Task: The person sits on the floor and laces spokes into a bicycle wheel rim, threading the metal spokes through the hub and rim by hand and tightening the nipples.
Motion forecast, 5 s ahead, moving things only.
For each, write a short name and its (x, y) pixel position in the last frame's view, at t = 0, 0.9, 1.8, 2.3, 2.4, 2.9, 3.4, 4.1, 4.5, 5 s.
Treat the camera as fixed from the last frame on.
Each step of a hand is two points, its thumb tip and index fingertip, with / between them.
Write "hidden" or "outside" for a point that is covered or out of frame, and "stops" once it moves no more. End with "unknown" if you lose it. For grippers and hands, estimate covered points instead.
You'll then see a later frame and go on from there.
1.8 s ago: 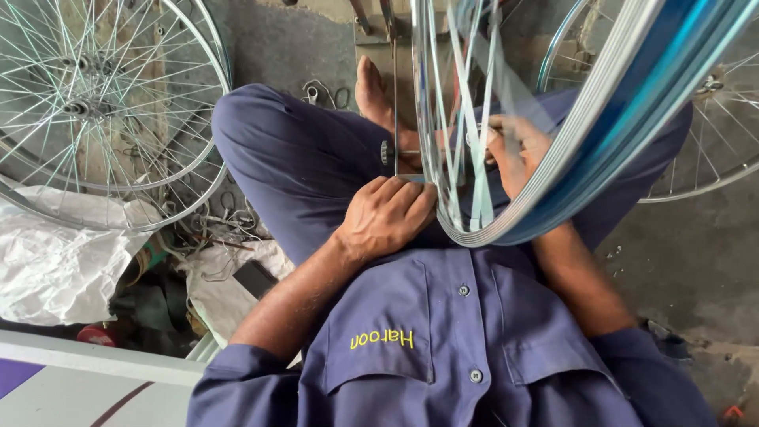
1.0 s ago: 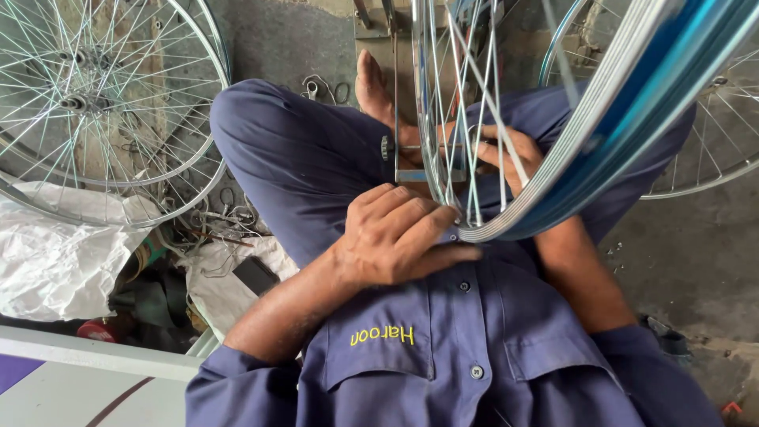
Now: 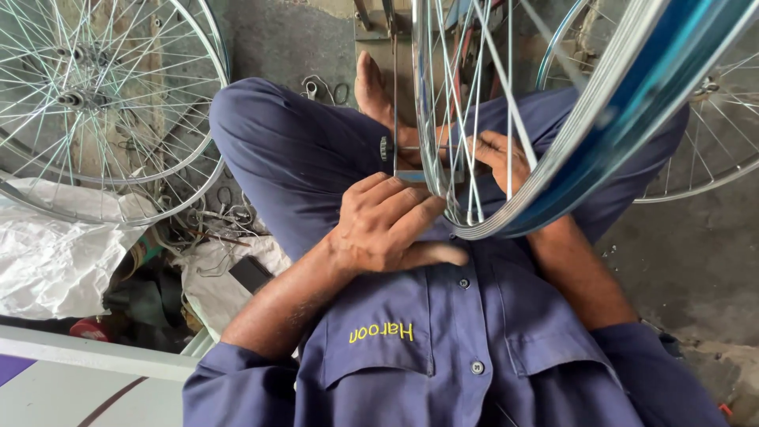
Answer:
blue-rimmed bicycle wheel: (546, 81) (557, 43) outside outside outside outside outside (580, 6) (573, 14) (578, 16)
round metal spoke key: (466, 146) hidden (447, 133) (446, 150) (446, 154) (445, 178) (432, 140) (438, 168) (437, 166) hidden
left hand: (466, 252)/(444, 197) (435, 227)/(429, 198) (435, 119)/(435, 93) (445, 167)/(442, 136) (455, 151)/(435, 123) (455, 201)/(469, 166) (438, 156)/(435, 118) (438, 185)/(454, 151) (434, 178)/(451, 149) (453, 164)/(436, 140)
right hand: (470, 135)/(455, 143) (468, 140)/(467, 132) (444, 139)/(449, 116) (453, 193)/(450, 180) (454, 193)/(451, 181) (461, 233)/(476, 210) (461, 221)/(470, 202) (475, 234)/(488, 214) (470, 232)/(481, 216) (470, 237)/(481, 216)

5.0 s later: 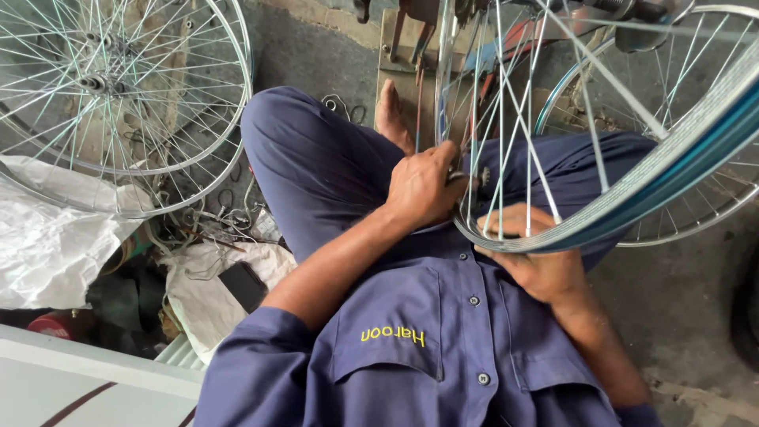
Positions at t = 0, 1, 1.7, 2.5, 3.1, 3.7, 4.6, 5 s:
blue-rimmed bicycle wheel: (575, 74) (541, 114) (552, 70) (591, 40) (592, 23) outside (586, 11) (586, 11)
left hand: (465, 184)/(451, 161) (479, 246)/(490, 218) (486, 266)/(484, 247) (451, 235)/(459, 222) (405, 245)/(403, 231) (593, 264)/(596, 212) outside outside
right hand: (480, 250)/(493, 231) (457, 149)/(459, 144) (487, 135)/(494, 128) (692, 62)/(718, 47) (567, 74)/(576, 56) (754, 176)/outside outside outside

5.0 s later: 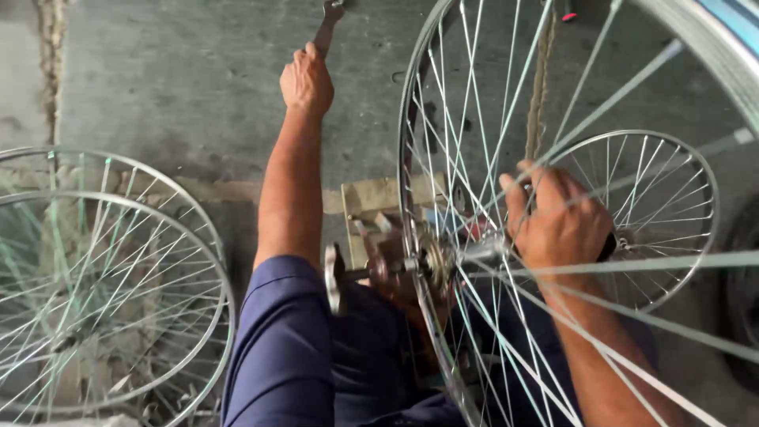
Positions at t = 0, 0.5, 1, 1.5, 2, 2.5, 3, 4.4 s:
blue-rimmed bicycle wheel: (534, 237) (534, 237) (534, 237) (534, 237) (534, 237) (534, 237) (534, 237) (493, 304)
round metal spoke key: (337, 4) outside (321, 164) (293, 249) (261, 284) (218, 330) outside (470, 352)
long flat metal blade: (324, 34) (328, 27) (308, 191) hidden hidden hidden hidden hidden
left hand: (318, 74)/(313, 61) (326, 54)/(322, 54) (283, 232)/(284, 210) (278, 291)/(267, 278) (275, 279)/(264, 273) (231, 325)/(220, 323) outside outside
right hand: (507, 179)/(526, 168) (516, 196)/(534, 179) (516, 213)/(532, 206) (505, 216)/(517, 206) (495, 212)/(514, 213) (519, 209)/(541, 216) outside (465, 361)/(472, 348)

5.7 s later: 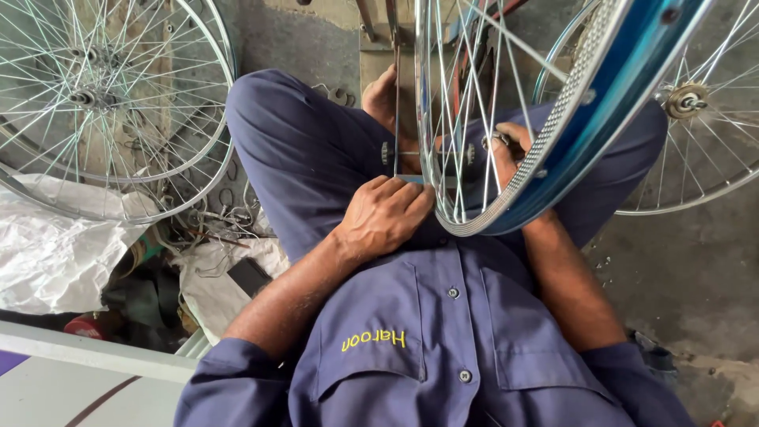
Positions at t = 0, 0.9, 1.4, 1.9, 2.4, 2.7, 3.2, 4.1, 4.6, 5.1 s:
blue-rimmed bicycle wheel: (534, 77) (572, 21) (574, 21) (566, 20) (572, 14) (580, 3) outside (581, 8) outside (562, 1)
round metal spoke key: (500, 139) (455, 139) (455, 143) (450, 148) (468, 128) (483, 127) (478, 131) (457, 146) (456, 161) (454, 180)
left hand: (428, 209)/(433, 189) (447, 118)/(442, 103) (449, 120)/(446, 103) (448, 120)/(445, 104) (450, 121)/(446, 109) (451, 124)/(447, 112) (451, 126)/(447, 114) (452, 128)/(447, 111) (458, 144)/(440, 125) (453, 197)/(474, 167)
right hand: (493, 140)/(498, 128) (458, 143)/(455, 122) (463, 143)/(460, 126) (459, 149)/(456, 132) (472, 129)/(465, 115) (476, 133)/(469, 111) (476, 131)/(468, 118) (459, 148)/(465, 129) (459, 189)/(467, 171) (471, 225)/(484, 210)

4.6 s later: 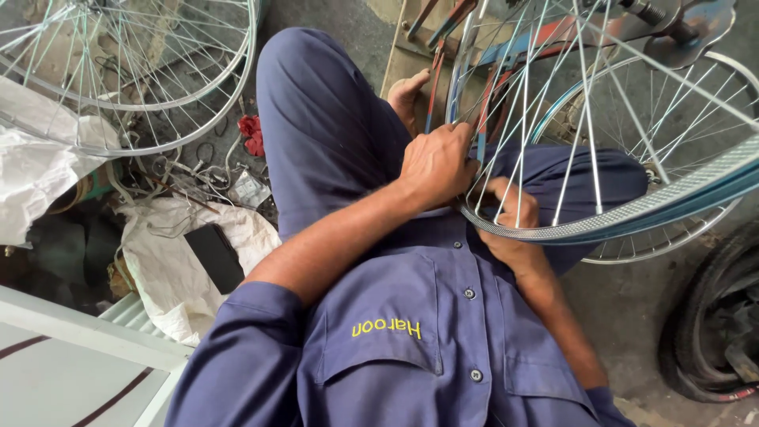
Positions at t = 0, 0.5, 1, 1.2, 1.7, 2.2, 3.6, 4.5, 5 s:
blue-rimmed bicycle wheel: (599, 71) (599, 71) (596, 82) (591, 85) (581, 88) (588, 81) (541, 129) (558, 124) (569, 124)
round metal spoke key: (475, 179) (478, 195) (465, 164) (468, 165) (467, 171) (481, 196) (493, 166) stops
left hand: (474, 164)/(462, 142) (477, 209)/(496, 188) (469, 179)/(475, 150) (468, 182)/(470, 148) (463, 179)/(466, 156) (467, 205)/(501, 185) (439, 212)/(446, 193) (528, 98)/(517, 57) (511, 196)/(534, 157)
right hand: (468, 205)/(482, 191) (484, 239)/(501, 229) (490, 232)/(509, 221) (488, 232)/(509, 222) (490, 230)/(510, 223) (515, 241)/(538, 221) (495, 160)/(502, 151) stops

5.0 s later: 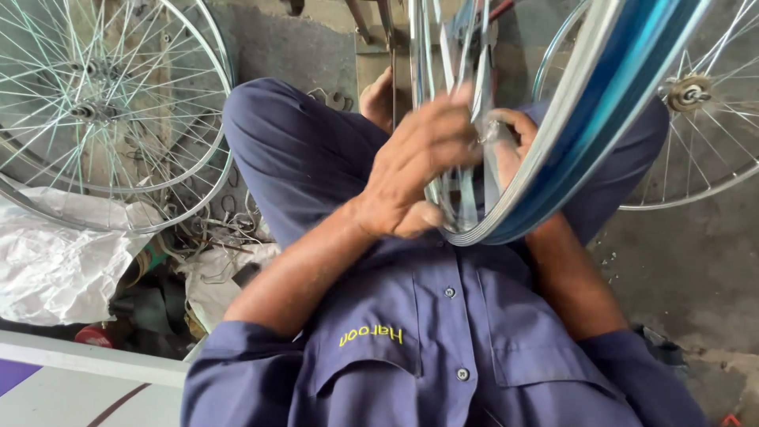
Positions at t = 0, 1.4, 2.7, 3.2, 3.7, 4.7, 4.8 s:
blue-rimmed bicycle wheel: (528, 77) (521, 76) (519, 74) (536, 25) (551, 63) (536, 47) (538, 45)
round metal spoke key: (489, 129) (484, 128) (469, 135) (456, 127) (448, 135) (431, 151) (433, 152)
left hand: (440, 205)/(471, 145) (374, 164)/(381, 130) (419, 208)/(422, 187) (425, 115)/(400, 78) (438, 116)/(423, 70) (430, 118)/(413, 69) (431, 119)/(414, 69)
right hand: (491, 128)/(490, 119) (482, 132)/(482, 116) (477, 132)/(473, 114) (451, 127)/(446, 112) (441, 152)/(436, 118) (436, 161)/(429, 129) (437, 164)/(429, 135)

